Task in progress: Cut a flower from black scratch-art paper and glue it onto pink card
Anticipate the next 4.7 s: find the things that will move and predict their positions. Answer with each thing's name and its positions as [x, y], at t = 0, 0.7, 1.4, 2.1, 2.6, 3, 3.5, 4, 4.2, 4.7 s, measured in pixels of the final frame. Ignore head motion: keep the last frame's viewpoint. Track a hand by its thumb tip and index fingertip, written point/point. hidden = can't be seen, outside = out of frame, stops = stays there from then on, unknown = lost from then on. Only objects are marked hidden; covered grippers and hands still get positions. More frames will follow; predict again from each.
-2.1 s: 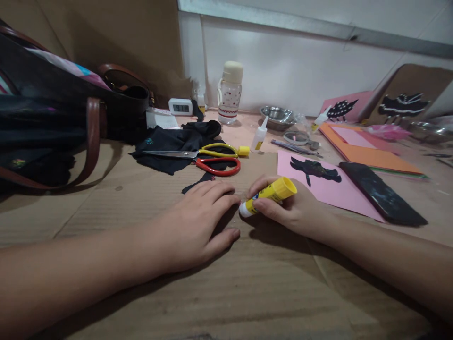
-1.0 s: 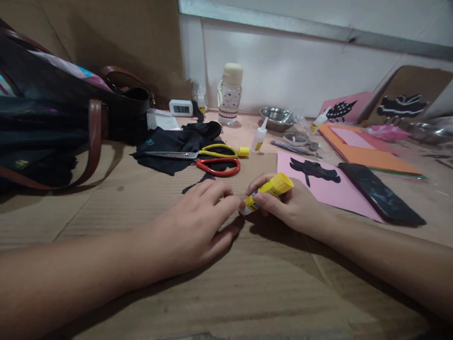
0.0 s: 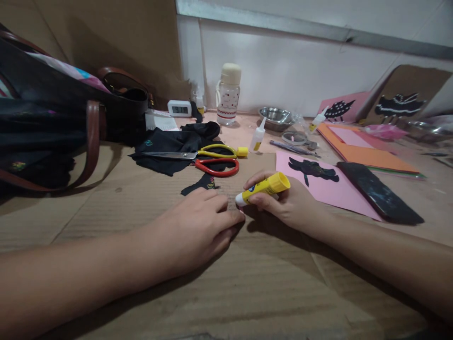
yellow glue stick: [263, 190] [262, 187] [264, 180] [248, 170] [283, 145] [259, 178] [291, 160] [265, 183] [262, 191] [256, 199]
thin paper strip, pink on one side and black on the other: [241, 212] [240, 206] [239, 205] [243, 203] [240, 198] [228, 143] [243, 158] [244, 209] [242, 209] [243, 214]
left hand: [233, 224]/[242, 222] [233, 225]/[243, 222] [234, 225]/[241, 223] [230, 231]/[240, 224] [233, 227]/[242, 216] [238, 193]/[225, 144] [243, 214]/[248, 173] [238, 254]/[246, 229] [238, 254]/[244, 232] [239, 253]/[243, 233]
right hand: [244, 197]/[246, 192] [246, 194]/[242, 186] [249, 188]/[245, 173] [266, 168]/[260, 164] [262, 160]/[260, 165] [254, 181]/[239, 181] [287, 168]/[265, 168] [266, 188]/[248, 175] [262, 197]/[251, 190] [256, 203]/[248, 201]

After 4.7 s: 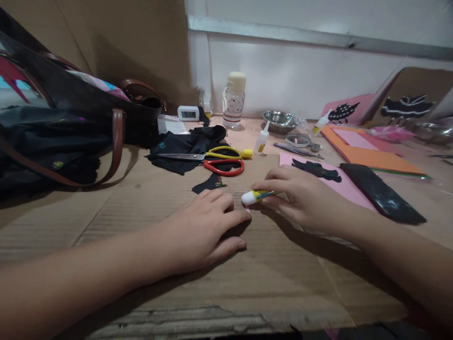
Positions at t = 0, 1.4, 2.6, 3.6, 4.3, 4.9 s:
yellow glue stick: [260, 195] [260, 200] [261, 194] [263, 200] [263, 205] [274, 179]
left hand: [244, 243]/[248, 227] [244, 241]/[248, 226] [243, 242]/[248, 222] [238, 219]/[245, 203] stops
right hand: [260, 199]/[252, 198] [263, 202]/[259, 206] [264, 197]/[257, 197] [263, 206]/[254, 203] [266, 208]/[247, 202] [272, 182]/[256, 171]

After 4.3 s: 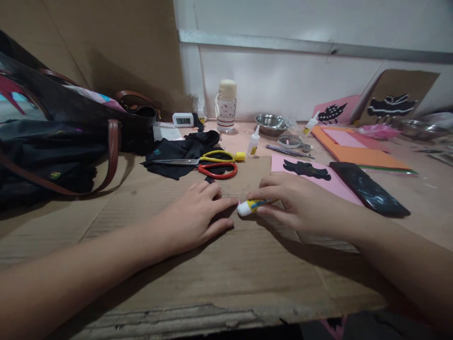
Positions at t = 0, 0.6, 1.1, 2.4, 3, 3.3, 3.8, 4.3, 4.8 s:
yellow glue stick: [253, 205] [262, 180] [253, 203] [253, 180] [242, 187] [231, 204] [232, 206] [231, 206] [228, 200]
thin paper strip, pink on one side and black on the other: [239, 209] [239, 207] hidden [239, 188] stops
left hand: [232, 222]/[237, 206] [231, 221]/[235, 206] [231, 220]/[234, 208] [235, 211]/[239, 203] [238, 205]/[241, 185] [237, 199]/[238, 193] [237, 204]/[228, 198] [240, 204]/[227, 197] [237, 198]/[222, 195]
right hand: [257, 208]/[239, 203] [260, 183]/[246, 173] [252, 207]/[246, 209] [255, 185]/[249, 196] [244, 197]/[234, 192] [240, 223]/[216, 208] [241, 237]/[223, 216] [236, 236]/[220, 210] [232, 228]/[220, 206]

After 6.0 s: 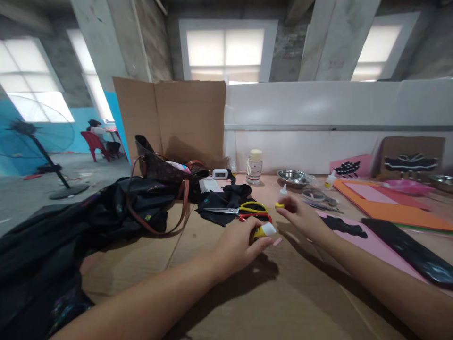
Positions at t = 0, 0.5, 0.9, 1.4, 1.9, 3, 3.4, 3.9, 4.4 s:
yellow glue stick: [263, 231] [260, 230] [264, 239] [272, 251] [268, 245] [288, 193] [292, 193] [292, 189] [287, 190]
yellow glue stick cap: [280, 205] [273, 224] [279, 237] [284, 253] [275, 241] [291, 184] [296, 186] [287, 189] [280, 188]
left hand: [271, 239]/[264, 231] [270, 236]/[265, 232] [277, 247]/[276, 237] [278, 253]/[285, 248] [267, 245]/[273, 240] [270, 255]/[278, 264] [269, 254]/[279, 261] [267, 255]/[278, 262] [266, 257]/[279, 263]
right hand: [275, 208]/[277, 208] [272, 225]/[265, 220] [282, 237]/[260, 221] [274, 256]/[246, 238] [275, 270]/[253, 248] [282, 190]/[283, 188] [306, 198]/[302, 193] [294, 194]/[292, 192] [287, 188]/[288, 185]

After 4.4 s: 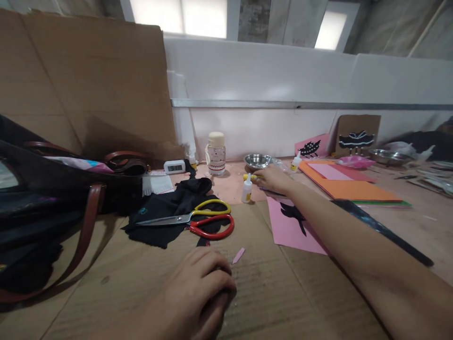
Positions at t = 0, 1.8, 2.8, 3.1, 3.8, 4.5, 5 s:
yellow glue stick cap: [246, 178] [253, 171] stops
small metal tweezers: hidden hidden [253, 245] [250, 254] [248, 255] [250, 243] [251, 247]
left hand: [220, 290]/[237, 299] [220, 285]/[235, 289] [223, 282]/[238, 264] stops

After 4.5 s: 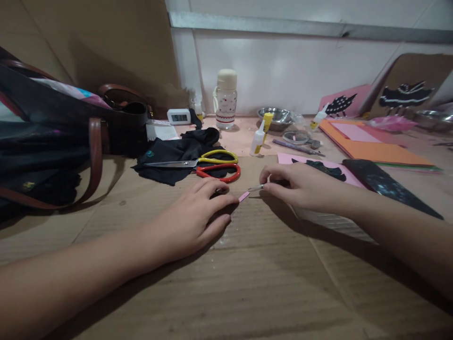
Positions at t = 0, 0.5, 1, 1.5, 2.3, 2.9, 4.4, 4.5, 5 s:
thin paper strip, pink on one side and black on the other: [243, 196] [244, 196] [244, 196] [244, 196] [244, 197] [244, 197] [230, 202] [233, 200] [231, 198]
small metal tweezers: [256, 188] [257, 191] [255, 192] [255, 190] [262, 174] [261, 188] [246, 196] [248, 197] [255, 186]
left hand: [228, 214]/[242, 203] [228, 214]/[241, 204] [228, 213]/[241, 203] [228, 214]/[241, 204] [228, 213]/[241, 203] [228, 214]/[242, 204] [228, 204]/[227, 195] [225, 202]/[226, 203] [220, 199]/[220, 206]
right hand: [264, 188]/[263, 191] [265, 190]/[264, 194] [260, 189]/[262, 193] [259, 194]/[254, 189] [267, 171]/[255, 165] [263, 187]/[261, 192] [265, 190]/[258, 200] [263, 191]/[257, 201] [262, 186]/[253, 184]

